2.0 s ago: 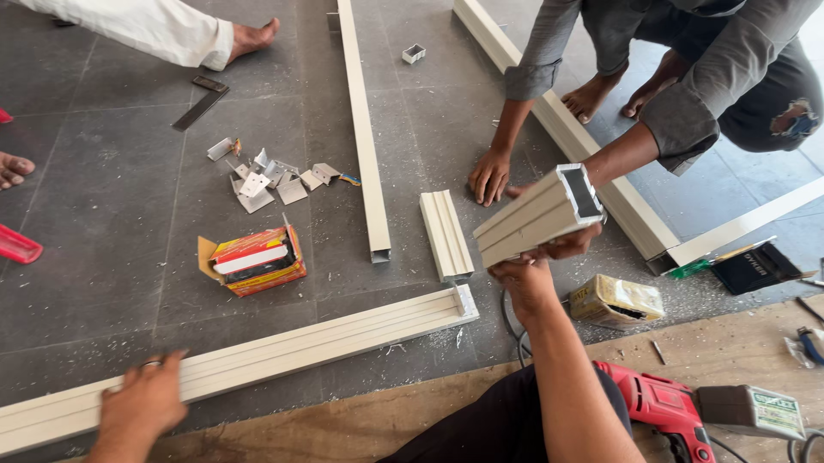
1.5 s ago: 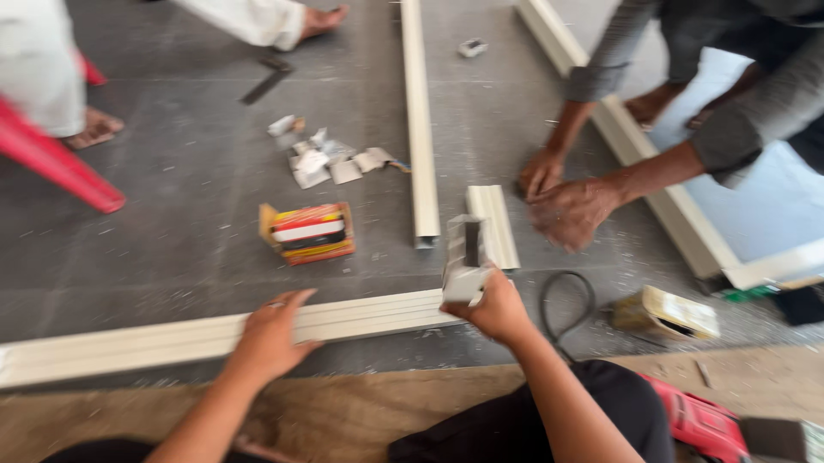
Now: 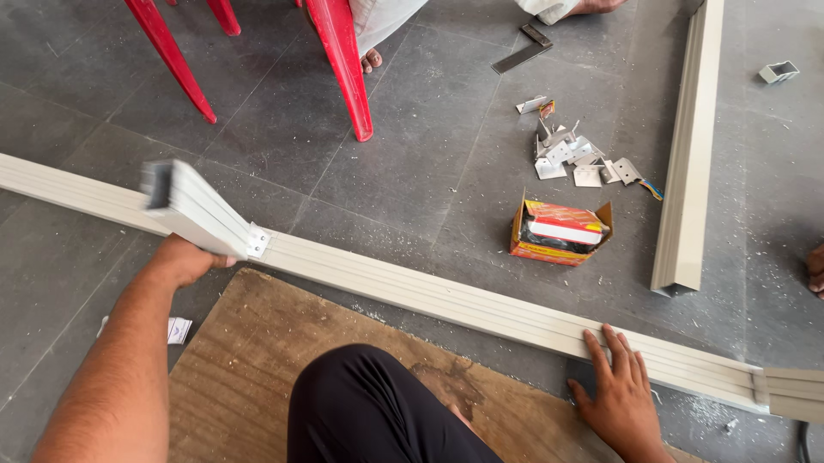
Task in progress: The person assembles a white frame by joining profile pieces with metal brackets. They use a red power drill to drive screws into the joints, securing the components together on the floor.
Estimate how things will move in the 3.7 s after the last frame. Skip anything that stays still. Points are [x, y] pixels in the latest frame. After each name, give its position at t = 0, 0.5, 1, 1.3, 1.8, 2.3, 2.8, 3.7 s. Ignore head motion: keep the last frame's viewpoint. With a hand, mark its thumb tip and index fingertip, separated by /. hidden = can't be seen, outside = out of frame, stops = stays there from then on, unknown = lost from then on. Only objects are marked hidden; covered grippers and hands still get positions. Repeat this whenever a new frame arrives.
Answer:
long white profile with brackets: [373, 278] [382, 284] [385, 286] [389, 286] [422, 294] [422, 294] [459, 305] [479, 308]
short white profile piece: [196, 210] [223, 215] [208, 210] [224, 213] [246, 231] hidden hidden hidden
short white profile piece: [796, 394] [796, 394] [796, 394] [796, 394] [796, 394] [800, 360] outside [759, 350]
left hand: [238, 260]/[232, 234] [239, 260]/[239, 234] [249, 258]/[237, 244] [263, 255]/[241, 234] [282, 258]/[255, 262] [562, 327]/[538, 272] [658, 399]/[667, 331] [673, 406]/[678, 332]
right hand: [571, 384]/[588, 327] [573, 382]/[589, 326] [574, 380]/[589, 325] [574, 379]/[591, 324] [600, 383]/[616, 334] [818, 438]/outside outside [775, 409]/[781, 379]

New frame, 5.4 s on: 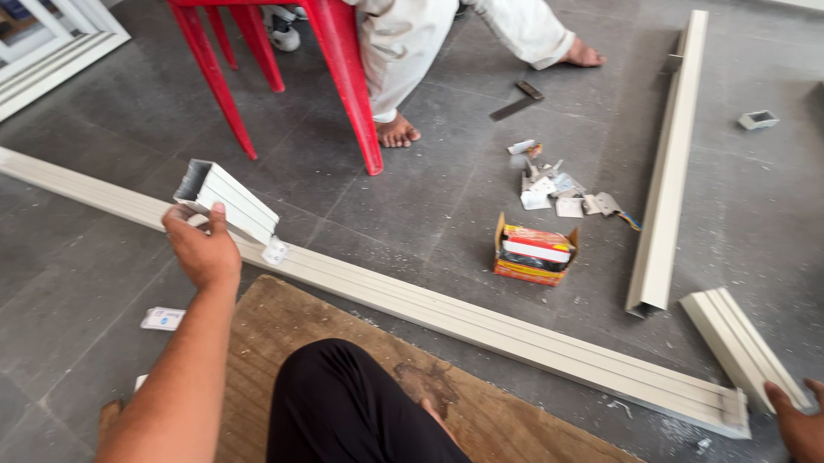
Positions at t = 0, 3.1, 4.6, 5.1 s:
long white profile with brackets: [367, 286] hidden hidden outside
short white profile piece: [228, 202] hidden [643, 291] [643, 291]
short white profile piece: [743, 347] [740, 328] stops

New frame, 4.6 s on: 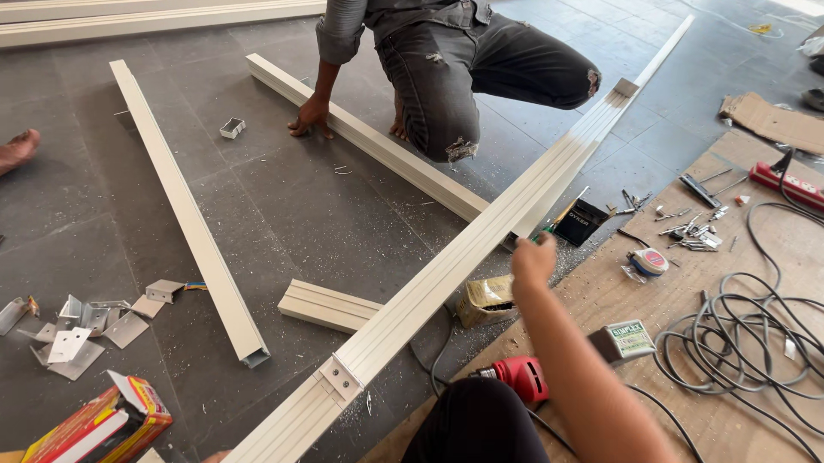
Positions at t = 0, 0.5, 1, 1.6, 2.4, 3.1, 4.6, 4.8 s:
long white profile with brackets: hidden [452, 268] [420, 302] [351, 390] outside stops
short white profile piece: [148, 458] [148, 458] [148, 458] [148, 458] [148, 458] outside outside outside
right hand: [517, 243]/[532, 240] [513, 231]/[506, 220] [522, 219]/[523, 224] [421, 395]/[415, 396] [411, 421]/[435, 402] outside outside outside

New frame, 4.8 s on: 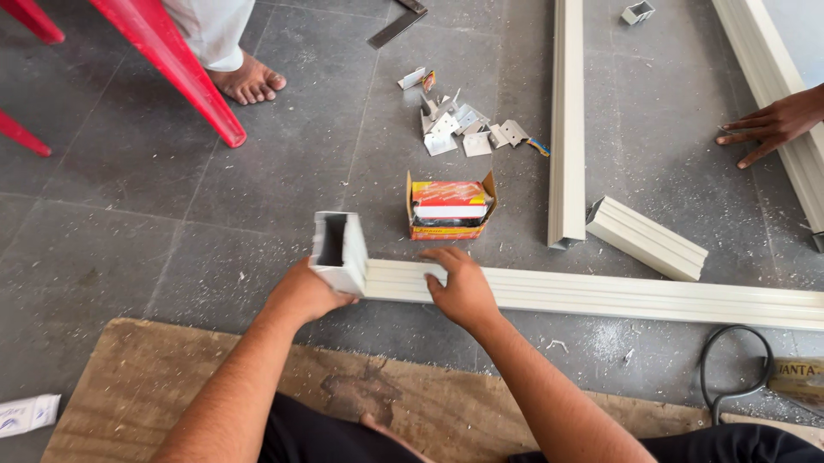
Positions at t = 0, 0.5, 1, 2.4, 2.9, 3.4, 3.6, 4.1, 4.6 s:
short white profile piece: [340, 253] [344, 253] [350, 219] stops
short white profile piece: [646, 239] [646, 239] [658, 228] [658, 213] stops
red power drill: outside outside outside outside [523, 336] [511, 308] [506, 307] [502, 306] [598, 282]
red and yellow screw box: [449, 208] [447, 196] [453, 183] stops
left hand: [355, 301]/[344, 269] [353, 302]/[338, 275] [356, 327]/[331, 307] [375, 304]/[362, 294] [460, 208]/[468, 193] [458, 184]/[458, 186] [463, 181]/[464, 180] [471, 172]/[467, 171] [429, 244]/[428, 241]
right hand: [431, 274]/[426, 250] [461, 185]/[449, 166] [684, 259]/[690, 236] outside [561, 342]/[537, 340] [541, 313]/[521, 320] [537, 312]/[517, 318] [532, 314]/[518, 312] [642, 308]/[601, 292]

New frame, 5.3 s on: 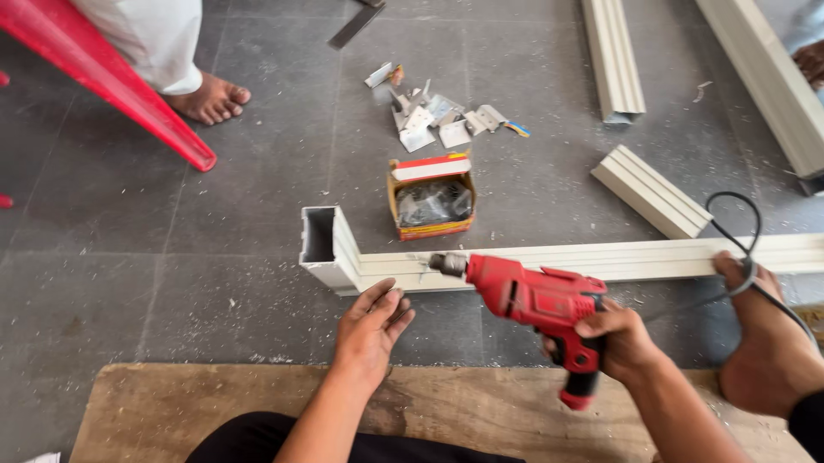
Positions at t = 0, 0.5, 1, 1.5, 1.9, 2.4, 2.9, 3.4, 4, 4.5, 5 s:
short white profile piece: [330, 250] [330, 250] [330, 250] [330, 250] [315, 253] [307, 263] [306, 262] [308, 265] [298, 270] [301, 269] [297, 262]
red power drill: [541, 300] [538, 307] [531, 304] [528, 311] [495, 283] [488, 288] [480, 301] [479, 296] [470, 295] [467, 292] [456, 290]
small metal screw: hidden [410, 287] [405, 293] [399, 287] [368, 236] [364, 249] [353, 288] [352, 287] [347, 288] [347, 283] [343, 280]
left hand: [393, 295]/[396, 283] [399, 292]/[406, 286] [397, 297]/[403, 292] [389, 341]/[391, 326] [348, 308]/[340, 279] [333, 309]/[331, 270] [330, 295]/[329, 268] [321, 278]/[329, 267] [302, 268]/[325, 267] [318, 281]/[328, 262] [320, 273]/[332, 265]
right hand: [584, 330]/[539, 281] [584, 330]/[546, 305] [579, 327]/[539, 302] [564, 325]/[535, 316] [530, 297]/[496, 276] [516, 294]/[489, 294] [505, 303]/[483, 307] [506, 294]/[479, 294] [491, 290]/[479, 303] [485, 293]/[475, 298] [470, 299]/[465, 293]

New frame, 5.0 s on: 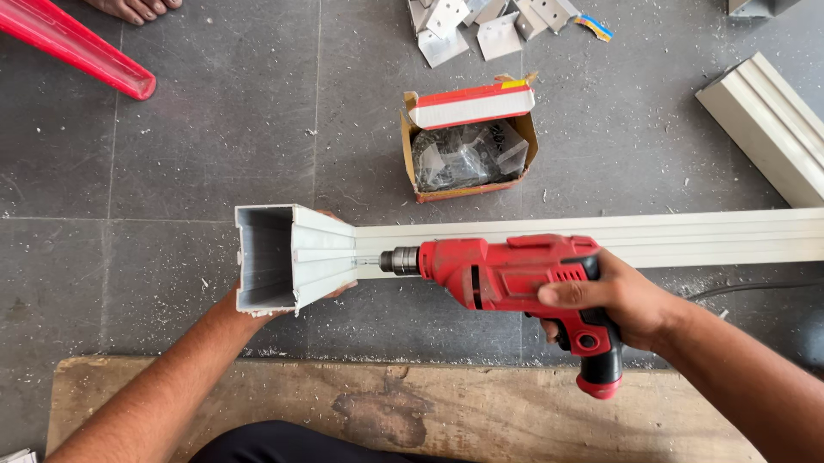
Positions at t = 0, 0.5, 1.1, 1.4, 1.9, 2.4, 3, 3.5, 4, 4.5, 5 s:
short white profile piece: [294, 258] [289, 249] [300, 235] [286, 236] [280, 227] [280, 227] [280, 227] [280, 227] [280, 227] [280, 227] [267, 241]
red power drill: [512, 275] [504, 275] [502, 265] [493, 272] [601, 247] [605, 250] [593, 278] [588, 280] [609, 300] [580, 266] [526, 250]
small metal screw: [359, 261] [351, 258] [348, 260] [341, 258] hidden hidden hidden hidden hidden hidden hidden
small metal screw: [449, 256] [449, 256] [449, 256] [449, 256] [449, 256] [449, 256] [421, 243] [426, 253] [448, 290] [411, 229] [357, 222]
left hand: [329, 250]/[343, 234] [339, 269]/[342, 238] [341, 285]/[326, 239] [337, 280]/[320, 230] [388, 307]/[364, 291] [419, 232]/[413, 225] [396, 229]/[404, 218] [403, 239]/[412, 233] [428, 273]/[434, 271] [355, 335]/[332, 306] [331, 283]/[319, 228]
right hand: [538, 297]/[521, 273] [530, 300]/[506, 258] [521, 268]/[507, 267] [513, 285]/[501, 272] [635, 272]/[592, 231] [648, 278]/[600, 254] [634, 310]/[588, 281] [636, 312]/[596, 277] [654, 325]/[609, 284] [623, 286]/[576, 276] [564, 263]/[529, 257]

